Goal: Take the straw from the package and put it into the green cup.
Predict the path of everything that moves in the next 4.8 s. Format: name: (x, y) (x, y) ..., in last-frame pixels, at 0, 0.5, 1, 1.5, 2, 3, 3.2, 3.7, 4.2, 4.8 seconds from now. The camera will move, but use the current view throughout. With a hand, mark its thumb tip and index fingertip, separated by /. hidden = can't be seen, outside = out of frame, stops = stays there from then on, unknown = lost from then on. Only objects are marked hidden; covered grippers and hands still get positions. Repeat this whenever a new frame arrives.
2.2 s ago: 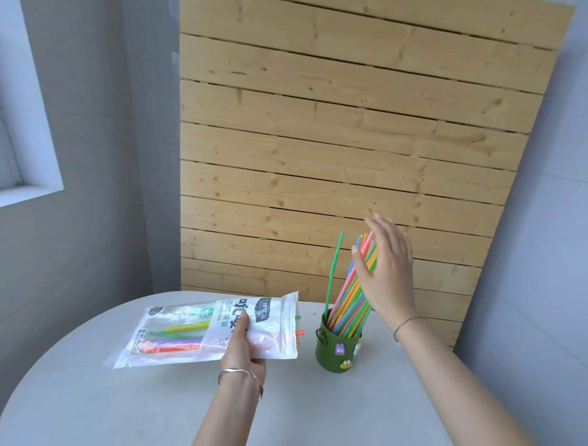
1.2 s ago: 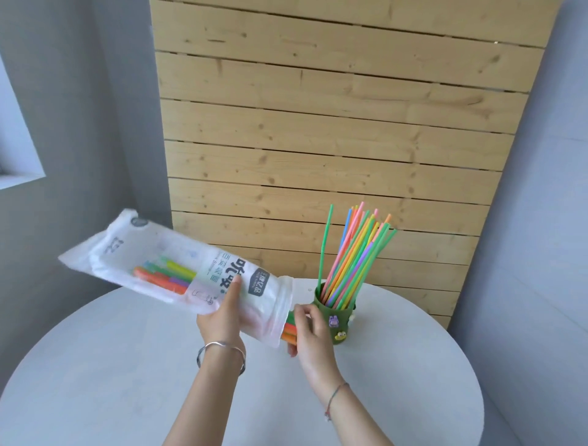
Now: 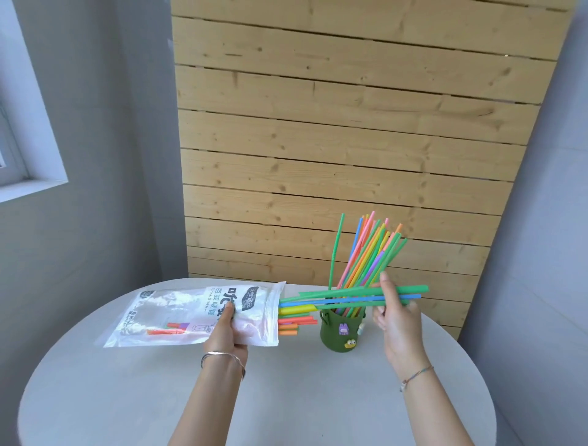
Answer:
white plastic straw package: (198, 316) (211, 320) (183, 323) (188, 316) (189, 315) (194, 282) (211, 263) (196, 313) (220, 320) (226, 323)
bunch of green and blue straws: (349, 296) (347, 300) (427, 259) (366, 268) (356, 273) stops
bunch of yellow, purple, red and green straws: hidden hidden (220, 324) (224, 320) (226, 317) (241, 312) (248, 302) (279, 318) (331, 318) (337, 315)
left hand: (236, 300)/(239, 299) (246, 305)/(250, 305) (221, 300)/(217, 309) (228, 298)/(222, 305) (230, 294)/(225, 301) (251, 287)/(240, 290) (270, 282)/(259, 282) (237, 296)/(240, 299) (256, 305)/(259, 305) (264, 307)/(267, 307)
right hand: (380, 273)/(375, 293) (352, 279)/(343, 299) (436, 232)/(413, 254) (351, 250)/(364, 272) (349, 241)/(359, 259) (325, 322)/(318, 319) (315, 325)/(302, 324) (333, 302)/(336, 307) (358, 292)/(346, 302) (347, 293)/(335, 301)

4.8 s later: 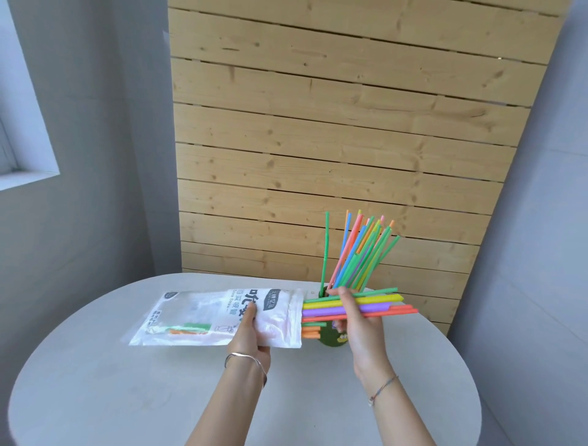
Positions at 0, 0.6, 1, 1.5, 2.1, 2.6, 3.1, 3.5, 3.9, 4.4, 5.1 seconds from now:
white plastic straw package: (221, 317) (212, 319) (213, 318) (206, 307) (201, 320) (208, 317) (212, 316) (214, 311) (212, 311) (188, 313) (155, 312)
bunch of yellow, purple, red and green straws: (331, 309) (398, 289) (426, 235) (427, 202) (457, 182) (436, 213) (397, 228) (352, 279) (350, 280) stops
thin red straw: hidden hidden (343, 273) (337, 279) (321, 265) (293, 329) (293, 329) (293, 329) (293, 329) (293, 329) (266, 323)
bunch of green and orange straws: (241, 331) (229, 328) (222, 326) (209, 316) (208, 330) (213, 325) (218, 324) (218, 320) (216, 319) (195, 323) (165, 321)
left hand: (258, 302)/(262, 302) (247, 301)/(248, 301) (248, 300)/(250, 301) (244, 303)/(240, 312) (242, 308)/(243, 312) (247, 306)/(246, 313) (248, 305)/(246, 311) (253, 302)/(252, 306) (248, 301)/(247, 304) (228, 301)/(229, 307) (196, 296)/(200, 301)
right hand: (340, 288)/(329, 296) (378, 267)/(365, 281) (404, 217)/(390, 237) (400, 190)/(388, 216) (428, 169)/(411, 194) (411, 197)/(390, 220) (373, 219)/(373, 244) (337, 255)/(356, 266) (340, 241)/(354, 235) (290, 274)/(292, 268) (284, 330)/(285, 328)

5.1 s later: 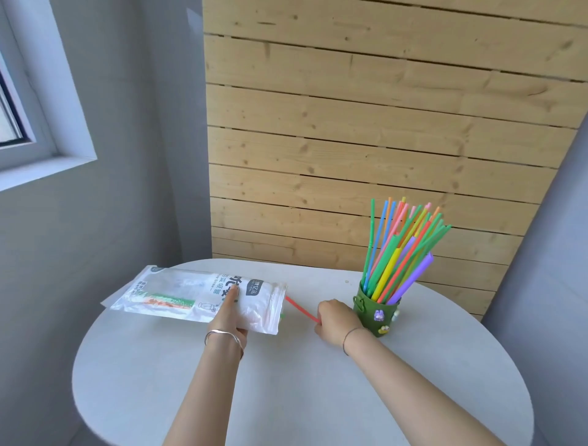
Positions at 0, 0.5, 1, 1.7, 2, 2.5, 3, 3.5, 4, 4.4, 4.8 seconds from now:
white plastic straw package: (198, 298) (228, 294) (233, 286) (279, 243) (261, 233) (200, 287) (250, 299) (253, 291) (246, 287) (248, 286) (250, 277)
thin red straw: (305, 312) (425, 229) (389, 258) (374, 259) (374, 259) (374, 259) (374, 259) (374, 259) (374, 259) (374, 259) hidden
bunch of green and orange straws: (208, 307) (234, 303) (238, 295) (280, 260) (281, 290) (326, 298) (408, 291) (440, 239) (407, 260) (396, 265) (400, 266)
left hand: (238, 284)/(239, 288) (267, 283)/(266, 286) (274, 279)/(272, 284) (322, 280)/(315, 272) (307, 269)/(299, 264) (233, 274)/(241, 284) (278, 286)/(283, 294) (276, 277)/(280, 286) (270, 272)/(275, 280) (272, 272)/(278, 280) (278, 266)/(287, 272)
right hand: (322, 319)/(322, 317) (406, 246)/(405, 248) (376, 278)/(376, 282) (335, 316)/(314, 313) (313, 324)/(305, 330) (383, 284)/(387, 284) (382, 272)/(378, 287) (420, 227)/(417, 247) (395, 231)/(399, 248) (381, 240)/(397, 252) (377, 264)/(388, 269)

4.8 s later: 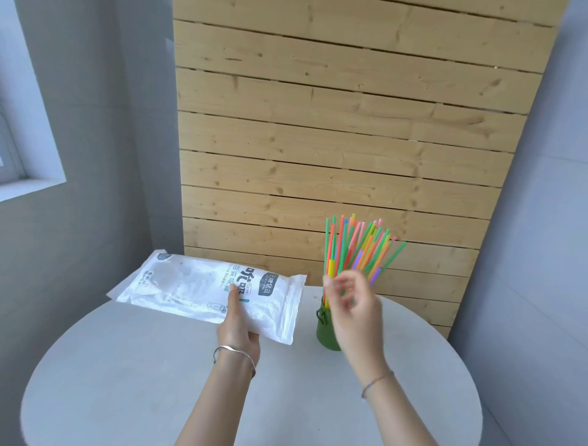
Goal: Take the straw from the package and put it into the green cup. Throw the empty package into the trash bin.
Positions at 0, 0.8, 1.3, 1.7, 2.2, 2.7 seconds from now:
white plastic straw package: (211, 293) (234, 264) (362, 312) (531, 391) outside outside
left hand: (239, 282)/(249, 288) (228, 270)/(234, 285) (337, 320)/(339, 359) (505, 418)/(471, 342) (483, 421)/(468, 385) (469, 417)/(457, 386)
right hand: (325, 277)/(336, 282) (324, 322)/(339, 319) (411, 352)/(399, 365) outside/(562, 441) outside outside

